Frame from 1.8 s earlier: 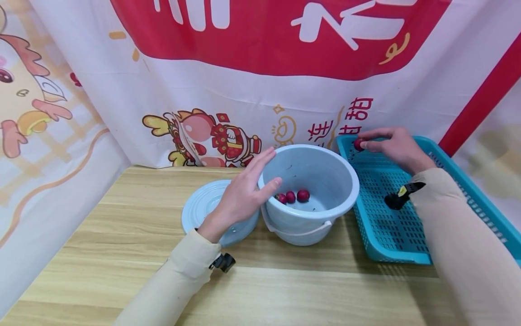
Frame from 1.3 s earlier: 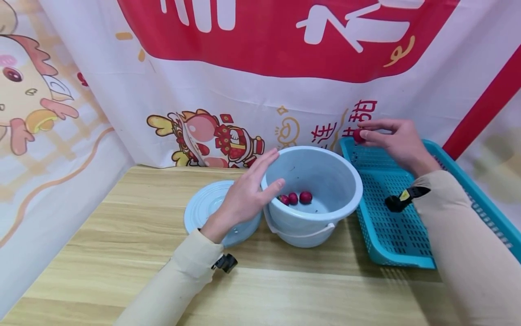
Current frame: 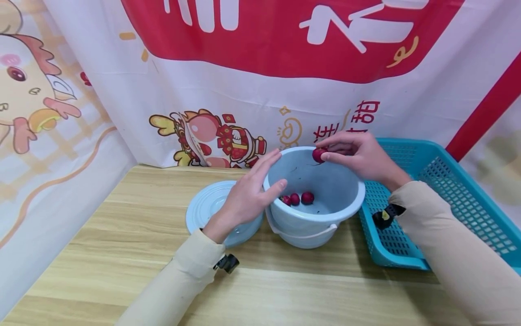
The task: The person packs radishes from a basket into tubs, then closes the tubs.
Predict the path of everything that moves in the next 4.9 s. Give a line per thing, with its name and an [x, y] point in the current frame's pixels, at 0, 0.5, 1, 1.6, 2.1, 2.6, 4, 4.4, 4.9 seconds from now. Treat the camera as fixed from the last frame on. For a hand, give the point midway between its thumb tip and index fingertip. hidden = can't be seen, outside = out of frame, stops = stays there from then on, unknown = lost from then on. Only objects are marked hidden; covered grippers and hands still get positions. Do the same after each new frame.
red radish: [319, 155] [313, 164] [312, 169] [312, 173] [313, 208] stops
right hand: [315, 151] [309, 159] [309, 164] [309, 167] [309, 168] [319, 165] [362, 153] [360, 164] [356, 169]

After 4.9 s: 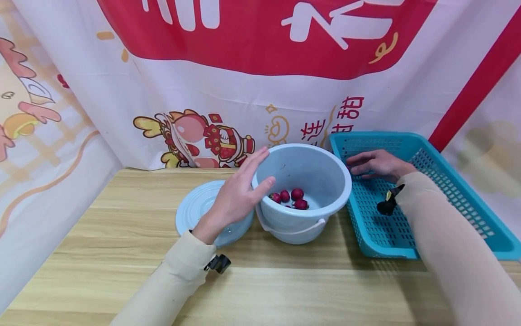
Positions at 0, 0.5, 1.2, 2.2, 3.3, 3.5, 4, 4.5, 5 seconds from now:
red radish: hidden hidden [351, 162] [343, 135] [317, 157] [317, 161] [313, 166] [313, 203] [313, 203]
right hand: [344, 165] [341, 168] [344, 160] [339, 132] [312, 157] [313, 160] [308, 168] stops

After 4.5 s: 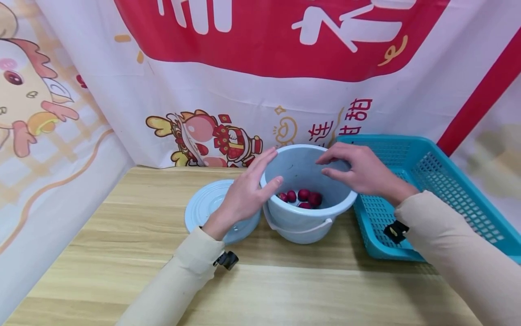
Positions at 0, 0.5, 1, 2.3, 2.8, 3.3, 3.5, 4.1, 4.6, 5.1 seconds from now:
red radish: hidden hidden hidden hidden hidden hidden [361, 179] [363, 156] [354, 145] [322, 149]
right hand: [316, 170] [315, 170] [322, 155] [354, 175] [350, 182] [350, 183] [353, 177] [357, 152] [347, 141] [315, 148]

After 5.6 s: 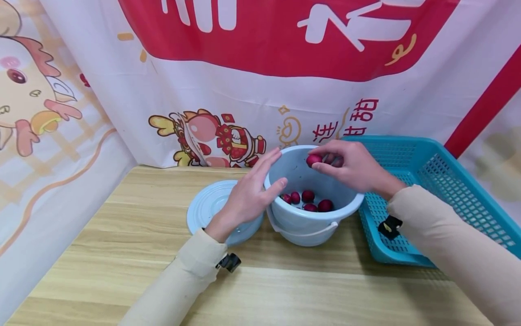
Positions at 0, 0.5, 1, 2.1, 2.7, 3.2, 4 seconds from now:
red radish: [314, 160] [315, 162] [312, 174] [307, 198] stops
right hand: [308, 162] [308, 164] [309, 164] [287, 112] [234, 111] [211, 132] [236, 168]

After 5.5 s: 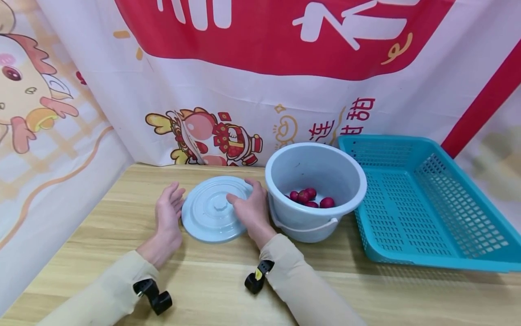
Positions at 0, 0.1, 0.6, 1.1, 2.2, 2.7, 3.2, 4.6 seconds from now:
light blue round tub lid: [219, 208] [219, 208] [218, 209] [217, 208] [207, 193] [201, 174] [201, 160] hidden
left hand: [174, 184] [174, 184] [170, 183] [171, 183] [158, 170] [162, 163] [164, 150] unknown
right hand: [235, 185] [235, 185] [235, 191] [236, 190] [234, 182] [229, 161] [230, 146] unknown

